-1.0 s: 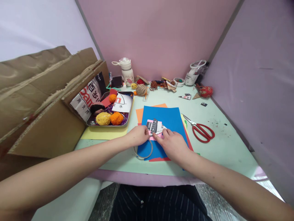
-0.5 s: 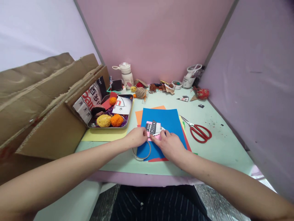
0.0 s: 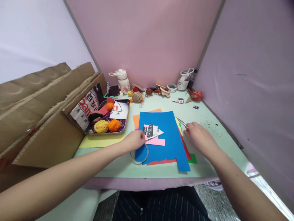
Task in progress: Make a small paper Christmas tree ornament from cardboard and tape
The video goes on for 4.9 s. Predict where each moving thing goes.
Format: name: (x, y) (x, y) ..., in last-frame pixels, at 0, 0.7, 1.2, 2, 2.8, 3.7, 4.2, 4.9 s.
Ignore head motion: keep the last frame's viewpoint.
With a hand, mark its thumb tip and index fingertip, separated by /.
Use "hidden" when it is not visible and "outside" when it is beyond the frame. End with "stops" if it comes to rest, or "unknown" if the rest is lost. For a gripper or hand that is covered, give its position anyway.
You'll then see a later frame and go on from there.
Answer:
thin tape roll: (139, 153) (139, 153) (139, 153) (138, 151) (136, 142) (137, 145) (138, 145) (141, 145)
red-handled scissors: (187, 127) (172, 138) (165, 146) (167, 145) (195, 132) stops
left hand: (143, 141)/(143, 142) (144, 140)/(144, 142) (144, 140)/(145, 142) (147, 139)/(146, 141) (140, 129)/(138, 131) (141, 132)/(139, 134) (143, 131)/(141, 133) (147, 132)/(145, 133)
right hand: (185, 131)/(184, 130) (173, 147)/(175, 137) (167, 146)/(170, 145) (169, 145)/(171, 144) (152, 134)/(154, 135) (152, 141)/(157, 134) (149, 141)/(152, 122) (155, 131)/(151, 128)

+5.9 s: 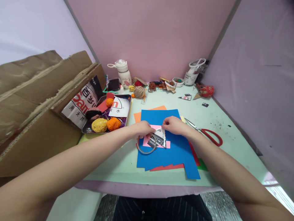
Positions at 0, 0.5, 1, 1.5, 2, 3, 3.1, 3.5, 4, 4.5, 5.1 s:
thin tape roll: (146, 143) (146, 141) (146, 141) (146, 141) (146, 141) (140, 146) (140, 147) (139, 150) (138, 151) stops
left hand: (158, 132)/(152, 135) (157, 134)/(152, 134) (156, 134)/(151, 134) (156, 134)/(152, 134) (156, 134)/(151, 134) (151, 134)/(145, 139) (151, 136)/(145, 140) (150, 139)/(145, 143) (150, 141)/(145, 146) (149, 141)/(145, 146) (145, 140)/(144, 140)
right hand: (164, 127)/(165, 129) (164, 127)/(165, 129) (164, 128)/(164, 129) (165, 127)/(167, 128) (166, 130)/(160, 129) (160, 138)/(156, 134) (160, 139)/(155, 134) (157, 141)/(154, 133) (156, 143)/(153, 133) (155, 145)/(151, 136) (155, 146)/(150, 135)

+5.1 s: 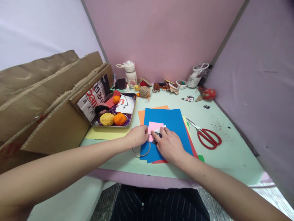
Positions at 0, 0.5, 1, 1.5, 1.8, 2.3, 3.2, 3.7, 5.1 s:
thin tape roll: (141, 146) (141, 146) (141, 146) (141, 145) (141, 145) (141, 144) (142, 141) (142, 138) (143, 141)
red-handled scissors: (204, 134) (204, 134) (201, 132) (197, 127) (174, 139) (168, 140) (185, 132) (202, 130) (202, 130)
left hand: (148, 135)/(147, 135) (148, 135)/(147, 136) (148, 135)/(147, 135) (148, 135)/(147, 136) (149, 134)/(148, 135) (148, 133)/(148, 135) (149, 129)/(148, 131) (145, 125)/(142, 127) (147, 128)/(145, 130)
right hand: (157, 141)/(152, 131) (157, 140)/(152, 131) (202, 134)/(204, 134) (196, 133)/(200, 129) (176, 143)/(178, 136) (171, 143)/(172, 141) (187, 135)/(187, 132) (173, 134)/(170, 131) (160, 137)/(161, 120)

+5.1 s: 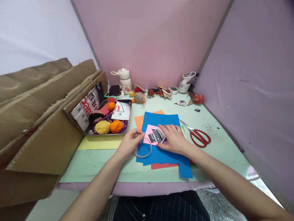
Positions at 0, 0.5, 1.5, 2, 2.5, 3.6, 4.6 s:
thin tape roll: (142, 147) (154, 147) (158, 150) (158, 150) hidden hidden (153, 154)
printed cardboard tree cutout: (158, 136) (159, 131) (161, 132) (162, 132) (161, 132) (162, 132) (164, 133)
left hand: (146, 134)/(144, 136) (161, 136)/(159, 138) stops
right hand: (159, 142)/(159, 125) (164, 133)/(164, 136) (168, 128)/(168, 131) (169, 129)/(169, 131) (168, 131)/(170, 131) (170, 140)/(162, 135) (192, 133)/(189, 130)

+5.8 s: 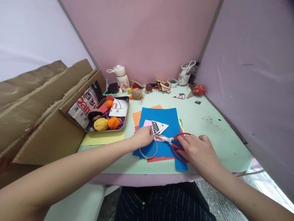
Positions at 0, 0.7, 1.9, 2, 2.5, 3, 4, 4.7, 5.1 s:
thin tape roll: (148, 148) (145, 149) (137, 144) (138, 144) (138, 145) (143, 144) (140, 137) (137, 138) (137, 139)
red-handled scissors: (174, 143) (175, 142) (198, 131) stops
printed cardboard tree cutout: (158, 128) (158, 128) (154, 129) (154, 129) (154, 130) (153, 136) stops
left hand: (153, 135)/(153, 137) (154, 137)/(152, 138) (141, 130)/(140, 131) (142, 130)/(140, 132) (143, 131)/(140, 133) (151, 131)/(148, 132) (151, 129)/(147, 132) (149, 130)/(144, 133) (149, 130)/(145, 135)
right hand: (177, 146)/(178, 141) (180, 143)/(179, 139) (156, 135)/(159, 133) (156, 135)/(160, 133) (156, 139)/(156, 125) (154, 127)/(154, 130) (161, 125)/(161, 129) (159, 125)/(159, 129) (158, 126)/(159, 129)

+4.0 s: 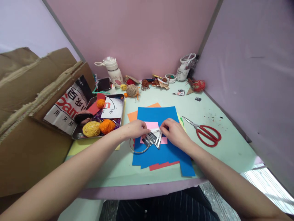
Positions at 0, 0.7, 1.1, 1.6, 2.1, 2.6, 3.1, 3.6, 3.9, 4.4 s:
red-handled scissors: (202, 131) (202, 131) (202, 131) (202, 131) (202, 131) (202, 131) (202, 131) (202, 131) (202, 131) (197, 126)
left hand: (151, 132)/(147, 135) (149, 133)/(144, 137) (149, 133)/(145, 138) (148, 134)/(145, 138) (148, 135)/(144, 138) (148, 134)/(143, 137) (148, 134)/(144, 138) (145, 135)/(141, 138) stops
right hand: (163, 127)/(163, 131) (160, 127)/(160, 130) (159, 128)/(160, 131) (159, 129)/(160, 130) (166, 122)/(165, 123) (165, 128)/(160, 127) (158, 136)/(155, 132) (154, 141)/(149, 133) (154, 140)/(147, 133) (195, 128)/(194, 126)

